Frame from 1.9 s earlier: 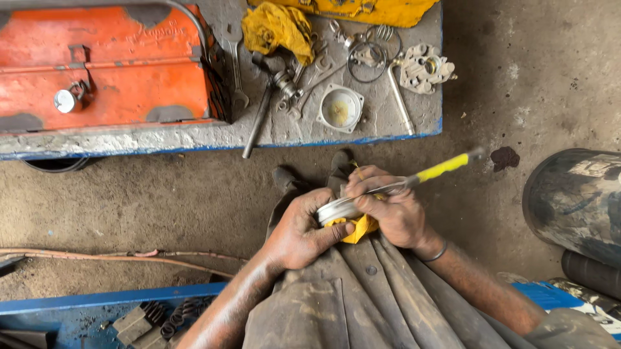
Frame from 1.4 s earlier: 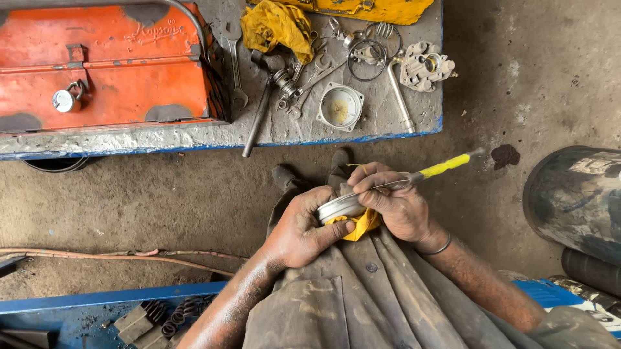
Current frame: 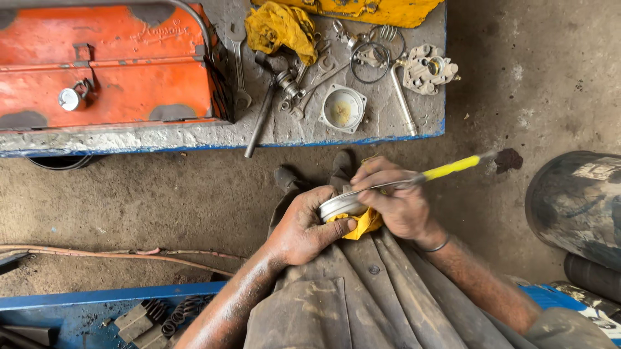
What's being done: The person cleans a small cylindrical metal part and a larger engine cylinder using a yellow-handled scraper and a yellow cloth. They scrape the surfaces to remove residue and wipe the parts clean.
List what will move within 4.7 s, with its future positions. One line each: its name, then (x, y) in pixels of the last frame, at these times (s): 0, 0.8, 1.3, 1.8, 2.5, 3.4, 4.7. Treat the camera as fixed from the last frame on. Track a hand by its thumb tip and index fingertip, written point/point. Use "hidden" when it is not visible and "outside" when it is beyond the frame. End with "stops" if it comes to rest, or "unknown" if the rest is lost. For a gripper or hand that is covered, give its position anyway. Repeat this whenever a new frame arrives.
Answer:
small round aluminium piston: (343, 205) (328, 142) (359, 152) (373, 171) (429, 157) (339, 14) (339, 14)
yellow-handled scraper knife: (425, 176) (355, 182) (363, 142) (420, 151) (458, 189) (422, 178) (416, 114)
yellow cloth: (360, 224) (341, 152) (339, 166) (378, 173) (417, 204) (390, 197) (367, 122)
left hand: (353, 225)/(350, 212) (338, 182)/(334, 162) (337, 210)/(337, 193) (330, 203)/(335, 175) (363, 174)/(365, 156) (328, 103)/(321, 82) (347, 125)/(341, 123)
right hand: (366, 193)/(365, 189) (341, 167)/(341, 155) (357, 164)/(351, 157) (397, 166)/(385, 160) (431, 203)/(415, 199) (403, 191)/(388, 200) (360, 145)/(370, 113)

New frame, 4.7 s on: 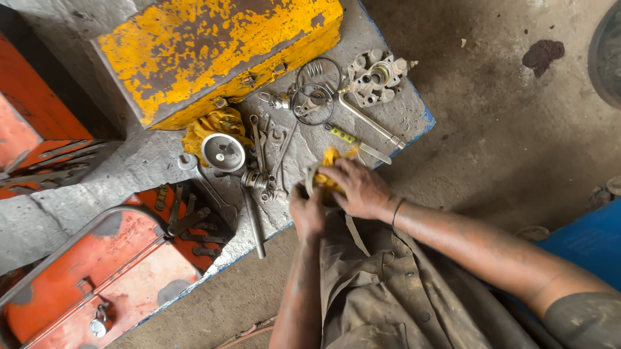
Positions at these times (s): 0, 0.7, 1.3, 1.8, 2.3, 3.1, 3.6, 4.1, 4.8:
yellow cloth: (330, 173) (348, 201) (384, 215) (355, 210) (362, 254) (375, 182) (392, 254) (395, 218) (375, 201)
square-flanged metal cylinder housing: (313, 181) (350, 209) (347, 208) (344, 212) (353, 210) (371, 211) (361, 212) (355, 220) (357, 235)
left hand: (318, 187)/(314, 184) (340, 210)/(335, 173) (345, 231)/(337, 176) (341, 234)/(334, 180) (380, 244)/(348, 191) (401, 247)/(368, 193) (385, 256)/(356, 196) (315, 247)/(329, 191) (342, 254)/(353, 199)
right hand: (341, 194)/(325, 166) (359, 220)/(347, 204) (391, 196)/(371, 197) (372, 211)/(359, 199) (353, 240)/(340, 230) (365, 193)/(375, 191) (374, 240)/(355, 247) (397, 207)/(377, 201) (369, 208)/(369, 180)

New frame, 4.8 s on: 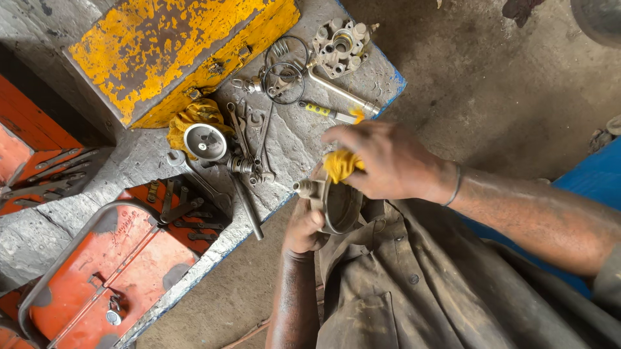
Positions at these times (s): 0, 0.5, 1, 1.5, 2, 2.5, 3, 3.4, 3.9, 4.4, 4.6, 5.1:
yellow cloth: (342, 163) (344, 167) (359, 228) (394, 170) (363, 149) (325, 187) (363, 208) (393, 224) (367, 176) (326, 178) (347, 175) (340, 165)
square-flanged metal cylinder housing: (335, 202) (333, 183) (331, 183) (302, 189) (304, 197) (319, 192) (342, 192) (368, 200) (292, 193) (312, 193) (309, 194) (327, 222)
left hand: (314, 218)/(330, 169) (334, 197)/(321, 157) (356, 208)/(318, 157) (290, 219)/(286, 167) (273, 216)/(295, 187) (296, 199)/(320, 177) (365, 212)/(322, 164) (384, 233)/(356, 171) (267, 206)/(280, 178) (305, 208)/(295, 163) (284, 208)/(302, 178) (304, 236)/(325, 177)
right hand: (338, 171)/(332, 143) (345, 176)/(347, 158) (342, 210)/(334, 199) (385, 141)/(366, 151) (368, 127)/(360, 127) (338, 202)/(334, 193) (350, 224)/(325, 176) (362, 231)/(348, 218) (374, 163)/(366, 167) (345, 190)/(337, 179) (370, 182)/(359, 168) (348, 167)/(340, 158)

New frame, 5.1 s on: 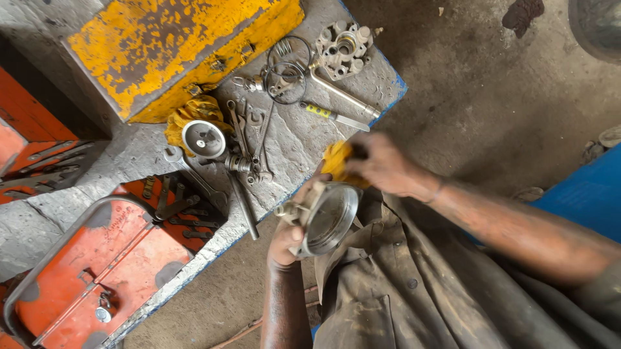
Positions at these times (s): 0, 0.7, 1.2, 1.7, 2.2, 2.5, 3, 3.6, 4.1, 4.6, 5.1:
yellow-handled scraper knife: (334, 116) (334, 109) (347, 107) (330, 159) (332, 178) (342, 166) (398, 109) (423, 88) (424, 72) (436, 72) (425, 49)
yellow cloth: (341, 163) (293, 166) (290, 166) (277, 178) (256, 183) (262, 173) (320, 182) (326, 171) (322, 168) stops
square-flanged metal cylinder housing: (327, 219) (293, 204) (296, 202) (300, 209) (287, 217) (288, 216) (301, 232) (324, 210) (324, 203) (329, 199) (328, 194)
left hand: (304, 232)/(325, 173) (261, 215)/(284, 193) (269, 212)/(294, 189) (284, 219)/(289, 179) (298, 238)/(271, 185) (289, 243)/(268, 184) (261, 248)/(295, 198) (300, 214)/(323, 199) (308, 198)/(319, 179) (314, 195)/(322, 177) (317, 193)/(322, 175)
right hand: (349, 165)/(341, 156) (355, 127)/(357, 113) (347, 143)/(347, 142) (315, 185)/(314, 178) (322, 204)/(320, 207) (334, 181)/(334, 179) (357, 127)/(355, 122) (396, 99)/(397, 95) (409, 61)/(408, 58) (420, 67)/(421, 67) (412, 46)/(415, 50)

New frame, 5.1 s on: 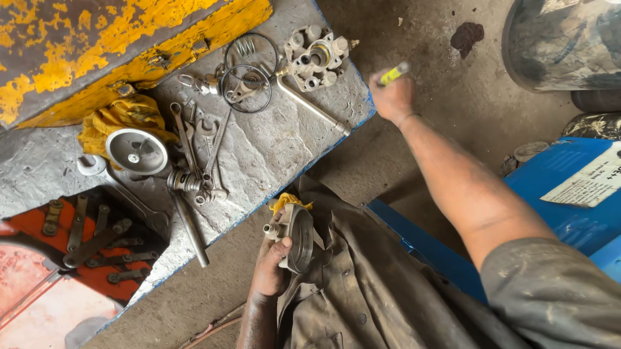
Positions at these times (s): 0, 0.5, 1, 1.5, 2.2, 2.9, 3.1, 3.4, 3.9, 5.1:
yellow-handled scraper knife: (387, 79) (464, 90) (400, 138) (430, 148) (359, 253) (347, 261) (343, 265) (350, 262) (359, 259) (362, 246)
yellow cloth: (289, 203) (297, 205) (340, 200) (307, 188) (302, 210) (285, 211) (278, 212) (265, 214) (259, 215) (270, 195)
square-flanged metal cylinder housing: (296, 238) (304, 242) (310, 255) (305, 237) (298, 257) (292, 257) (288, 260) (282, 265) (277, 272) (270, 253)
left hand: (286, 242)/(285, 211) (295, 244)/(292, 212) (269, 267)/(305, 223) (271, 249)/(297, 218) (256, 266)/(292, 232) (255, 277)/(285, 238) (255, 288)/(277, 238) (252, 300)/(269, 236) (238, 309)/(263, 231) (200, 298)/(250, 230)
right hand: (374, 73)/(377, 77) (441, 88)/(441, 87) (380, 147)/(377, 145) (393, 159)/(391, 152) (333, 268)/(333, 262) (314, 268)/(318, 263) (319, 278)/(319, 279) (320, 262)/(321, 260) (319, 270)/(318, 273) (319, 260)/(311, 255)

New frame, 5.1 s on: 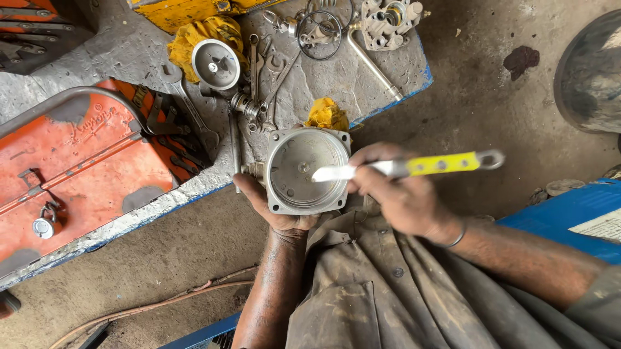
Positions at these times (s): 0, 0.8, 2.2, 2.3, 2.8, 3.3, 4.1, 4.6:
yellow-handled scraper knife: (406, 168) (412, 117) (409, 166) (404, 167) (400, 189) (402, 203) (410, 190) (410, 173)
yellow cloth: (327, 115) (340, 124) (317, 135) (326, 137) (312, 127) (311, 120) (307, 116) (303, 117)
square-flanged metal cylinder housing: (308, 171) (334, 183) (327, 183) (327, 191) (321, 176) (321, 174) (317, 170) (314, 172)
left hand: (236, 184)/(295, 145) (281, 194)/(326, 164) (298, 227)/(325, 151) (288, 208)/(330, 150) (296, 191)/(314, 141) (299, 201)/(310, 137) (298, 197)/(303, 133) (296, 196)/(297, 134)
right hand: (362, 172)/(354, 168) (381, 121)/(370, 118) (372, 162)/(368, 152) (365, 163)/(363, 157) (361, 177)/(359, 176) (365, 189)/(363, 188) (369, 180)/(365, 179) (370, 180)/(364, 178)

